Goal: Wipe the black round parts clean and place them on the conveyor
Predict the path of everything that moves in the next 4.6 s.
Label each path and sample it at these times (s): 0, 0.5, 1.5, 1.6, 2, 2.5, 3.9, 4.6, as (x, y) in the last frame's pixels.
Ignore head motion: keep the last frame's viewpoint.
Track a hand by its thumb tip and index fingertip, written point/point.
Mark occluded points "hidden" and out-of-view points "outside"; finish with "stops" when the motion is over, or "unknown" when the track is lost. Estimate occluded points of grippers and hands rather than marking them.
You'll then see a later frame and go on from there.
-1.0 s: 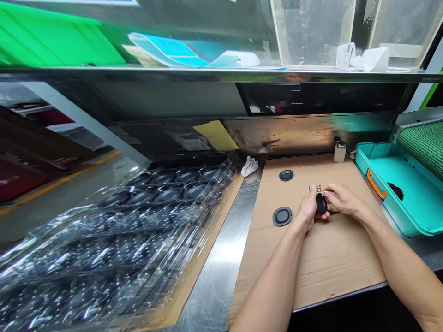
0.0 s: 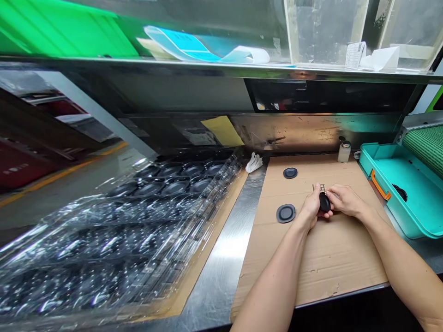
black round part: (325, 202) (325, 204) (327, 206) (327, 205) (314, 196) (313, 196) (325, 204) (325, 206)
left hand: (319, 183)/(333, 196) (321, 186)/(335, 200) (324, 187)/(335, 204) (324, 187)/(336, 204) (310, 189)/(325, 192) (310, 189)/(324, 192) (321, 188)/(334, 201) (321, 188)/(332, 201)
right hand: (327, 193)/(329, 201) (328, 196)/(331, 203) (330, 197)/(331, 203) (329, 197)/(330, 203) (333, 184)/(331, 188) (334, 185)/(333, 187) (327, 195)/(329, 200) (326, 198)/(326, 198)

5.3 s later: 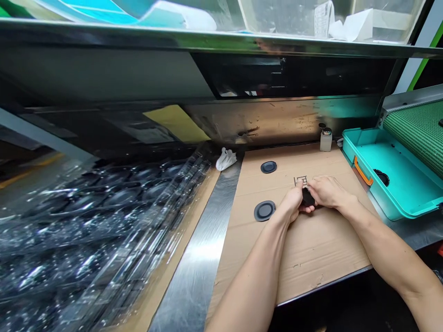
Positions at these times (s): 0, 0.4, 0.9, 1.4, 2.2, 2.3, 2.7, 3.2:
black round part: (307, 197) (294, 189) (296, 181) (305, 182) (293, 187) (292, 187) (297, 184) (301, 190)
beige round sponge pad: (322, 192) (322, 192) (322, 192) (322, 192) (299, 181) (297, 180) (313, 177) (304, 181)
left hand: (301, 180)/(315, 188) (290, 182)/(306, 183) (287, 168)/(297, 172) (320, 188)/(295, 161) (290, 176)/(301, 172) (291, 176)/(302, 173) (289, 175)/(299, 172) (297, 176)/(307, 175)
right hand: (309, 188)/(309, 189) (323, 173)/(323, 175) (328, 177)/(328, 177) (328, 176)/(329, 177) (298, 187)/(299, 177) (297, 188)/(297, 179) (306, 184)/(310, 171) (306, 182)/(307, 175)

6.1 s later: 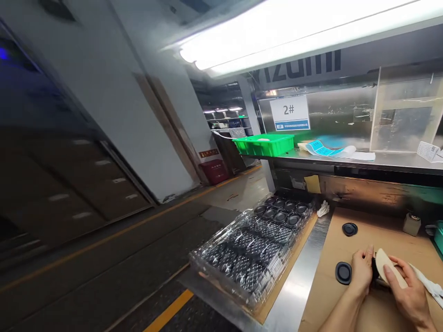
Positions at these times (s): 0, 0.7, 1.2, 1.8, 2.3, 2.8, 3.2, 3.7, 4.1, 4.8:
black round part: hidden (377, 264) (378, 265) (383, 264) (380, 257) (379, 256) (374, 254) (373, 254) (376, 262) (387, 274)
beige round sponge pad: (386, 266) (383, 258) (385, 262) (393, 254) (390, 251) (392, 252) (403, 255) (398, 272) stops
small white cloth strip: (429, 284) (429, 284) (429, 284) (429, 284) (429, 284) (429, 284) (429, 284) (407, 271) (391, 261) (391, 261)
right hand: (387, 266)/(390, 257) (381, 262)/(386, 252) (383, 262)/(388, 253) (388, 261)/(389, 250) (385, 259)/(389, 252) (387, 262)/(390, 252) (400, 256)/(401, 253) (415, 264)/(412, 264) (394, 260)/(389, 262) (391, 267)/(389, 269)

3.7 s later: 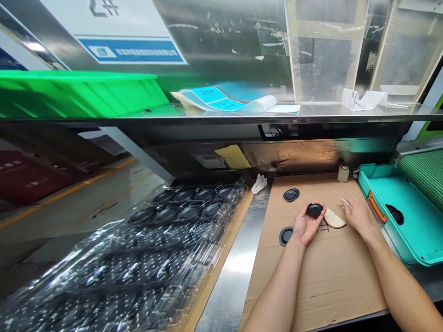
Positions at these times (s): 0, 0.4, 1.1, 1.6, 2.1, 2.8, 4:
black round part: (314, 210) (318, 216) (327, 222) (329, 223) (327, 222) (313, 210) (328, 214)
beige round sponge pad: (334, 219) (334, 219) (334, 219) (334, 219) (334, 219) (331, 205) (333, 208)
small white cloth strip: (338, 213) (328, 212) (329, 211) (330, 211) (342, 215) (358, 220) (358, 220)
left hand: (308, 204)/(318, 202) (310, 206)/(327, 213) (323, 206)/(335, 220) (325, 207)/(336, 224) (319, 207)/(333, 220) (305, 204)/(311, 199) (335, 218)/(314, 197)
right hand: (347, 205)/(345, 206) (331, 209)/(328, 212) (330, 215)/(328, 217) (331, 217)/(332, 222) (335, 214)/(336, 219) (326, 216)/(325, 210) (330, 217)/(327, 209)

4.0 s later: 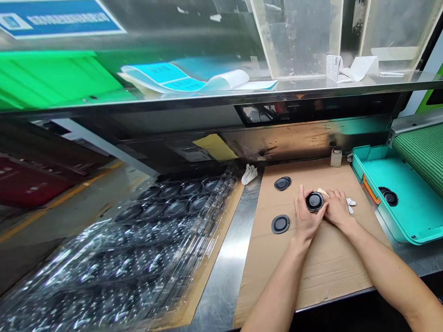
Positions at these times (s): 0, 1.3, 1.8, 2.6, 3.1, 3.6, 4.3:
black round part: (315, 201) hidden hidden (278, 230) stops
black round part: hidden outside outside (301, 204) (300, 205) (303, 203) (307, 202)
beige round sponge pad: (323, 194) hidden hidden (325, 191) (309, 202) (317, 197) (317, 199)
left hand: (325, 203)/(301, 183) (367, 187)/(361, 170) outside (300, 197)/(301, 197) (304, 199)/(310, 194) unknown

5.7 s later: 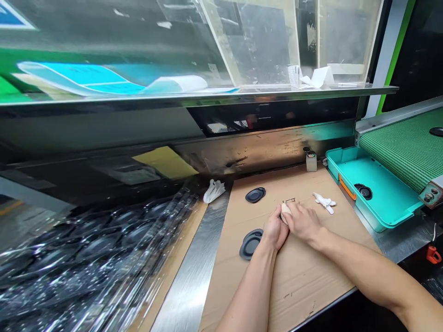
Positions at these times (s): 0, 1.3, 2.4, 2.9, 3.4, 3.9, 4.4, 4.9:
black round part: (282, 217) (282, 210) (294, 216) (298, 219) (297, 219) (297, 218) (282, 213) (293, 216)
beige round sponge pad: (286, 210) (305, 204) hidden hidden hidden hidden hidden hidden
small white cloth strip: (324, 202) hidden (297, 200) (299, 201) (298, 200) (299, 200) hidden hidden
left hand: (282, 203)/(291, 198) (273, 202)/(293, 202) (286, 199)/(303, 213) (291, 199)/(305, 216) (291, 200)/(305, 215) (289, 201)/(304, 212) (276, 206)/(293, 207) (284, 202)/(301, 208)
right hand: (290, 204)/(292, 201) (306, 192)/(307, 196) (297, 207)/(300, 212) (299, 209)/(302, 212) (297, 210)/(301, 213) (299, 207)/(302, 213) (294, 201)/(293, 199) (291, 207)/(292, 207)

